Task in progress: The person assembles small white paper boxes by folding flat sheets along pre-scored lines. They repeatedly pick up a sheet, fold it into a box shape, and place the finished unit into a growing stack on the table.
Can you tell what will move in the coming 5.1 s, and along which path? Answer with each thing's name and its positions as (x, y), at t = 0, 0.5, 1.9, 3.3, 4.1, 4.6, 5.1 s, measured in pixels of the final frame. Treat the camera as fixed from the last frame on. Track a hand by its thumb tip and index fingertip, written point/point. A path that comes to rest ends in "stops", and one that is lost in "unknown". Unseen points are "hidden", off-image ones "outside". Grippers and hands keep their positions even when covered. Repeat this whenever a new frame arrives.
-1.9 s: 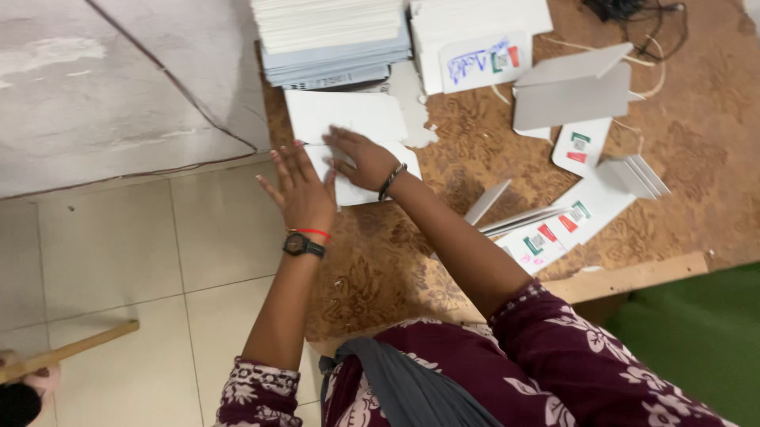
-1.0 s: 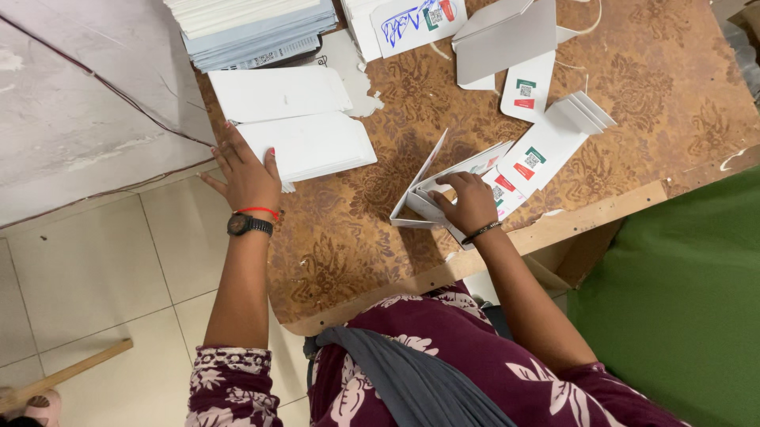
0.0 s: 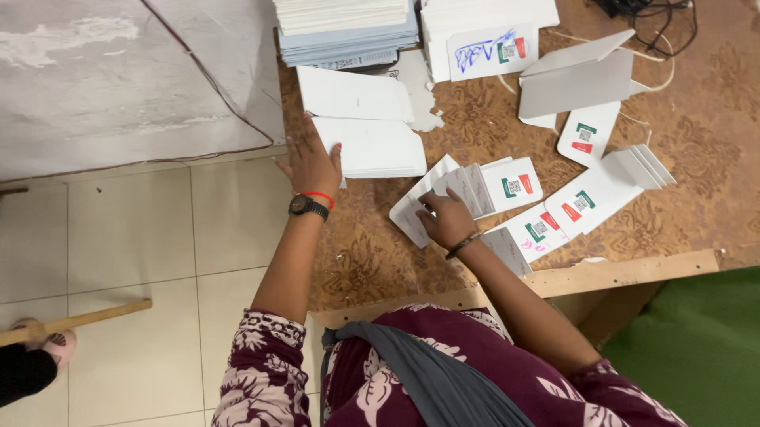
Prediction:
white folded box sheet with QR label: (420, 202) (425, 223) (354, 134) (362, 140) stops
white folded box sheet with QR label: (499, 187) (499, 187) (499, 187) (499, 187) (493, 188) (472, 182) (356, 173)
left hand: (340, 146)/(303, 115) (424, 208)/(427, 194) (342, 157)/(332, 127) (344, 183)/(320, 106) (341, 181)/(314, 105) (425, 201)/(405, 138) (328, 186)/(345, 173)
right hand: (419, 213)/(421, 204) (435, 189)/(424, 175) (376, 178)/(357, 124) (371, 183)/(367, 127) (483, 195)/(487, 196) (511, 174)/(506, 166) (402, 226)/(418, 130)

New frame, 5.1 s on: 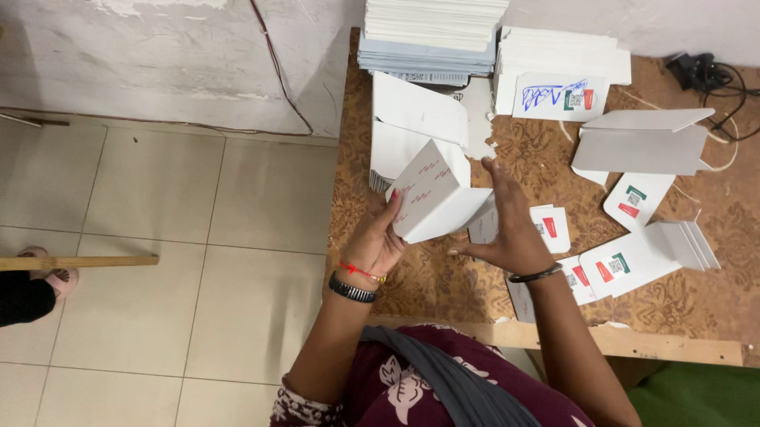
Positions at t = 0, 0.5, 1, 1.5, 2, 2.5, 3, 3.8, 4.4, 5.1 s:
white folded box sheet with QR label: (435, 196) (389, 108) (410, 124) (416, 129) (424, 128) (424, 128) (424, 128) (424, 128) hidden hidden
white folded box sheet with QR label: (534, 228) (534, 228) (534, 228) (534, 228) (529, 226) (535, 231) (551, 261) (407, 166) (405, 144) (417, 149)
left hand: (392, 198)/(409, 188) (348, 153)/(343, 144) (407, 126)/(370, 93) (400, 132)/(381, 102) (394, 128)/(375, 97) (390, 126)/(372, 96) (514, 245)/(524, 221) (355, 178)/(370, 173) (379, 173)/(361, 139) (399, 190)/(391, 149)
right hand: (453, 252)/(497, 163) (411, 168)/(416, 97) (423, 151)/(421, 101) (441, 145)/(439, 116) (513, 227)/(516, 222) (514, 229)/(518, 219) (543, 236)/(541, 214) (419, 210)/(429, 143) (409, 185)/(407, 137) (508, 221)/(522, 206)

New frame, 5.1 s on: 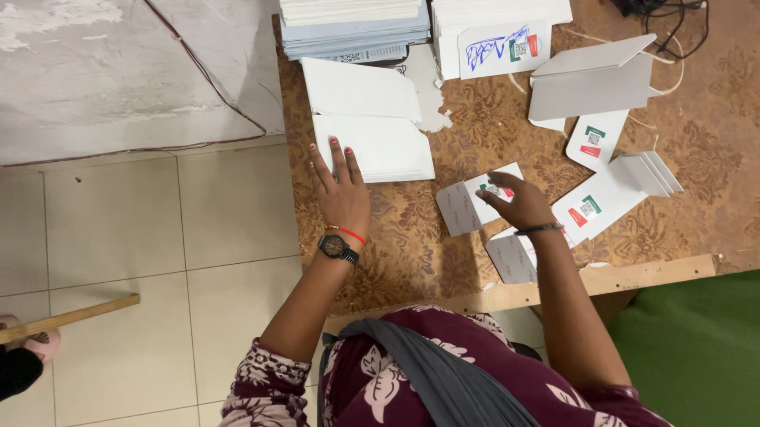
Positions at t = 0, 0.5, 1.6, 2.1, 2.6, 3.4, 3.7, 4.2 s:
white folded box sheet with QR label: (479, 199) (479, 204) (351, 163) (331, 86) (354, 117) (367, 114) stops
white folded box sheet with QR label: (518, 253) (518, 253) (518, 253) (518, 253) (518, 253) (536, 235) (468, 242) (417, 200)
left hand: (364, 187)/(344, 148) (399, 197)/(371, 152) (286, 174)/(304, 168) (289, 74)/(290, 81) (311, 98)/(310, 98) (356, 150)/(310, 110) (452, 221)/(450, 166) (368, 186)/(382, 183)
right hand: (479, 195)/(490, 176) (470, 222)/(477, 215) (391, 215)/(380, 135) (357, 130)/(350, 70) (368, 113)/(364, 76) (528, 259)/(536, 246) (463, 255)/(471, 248) (449, 246)/(453, 156)

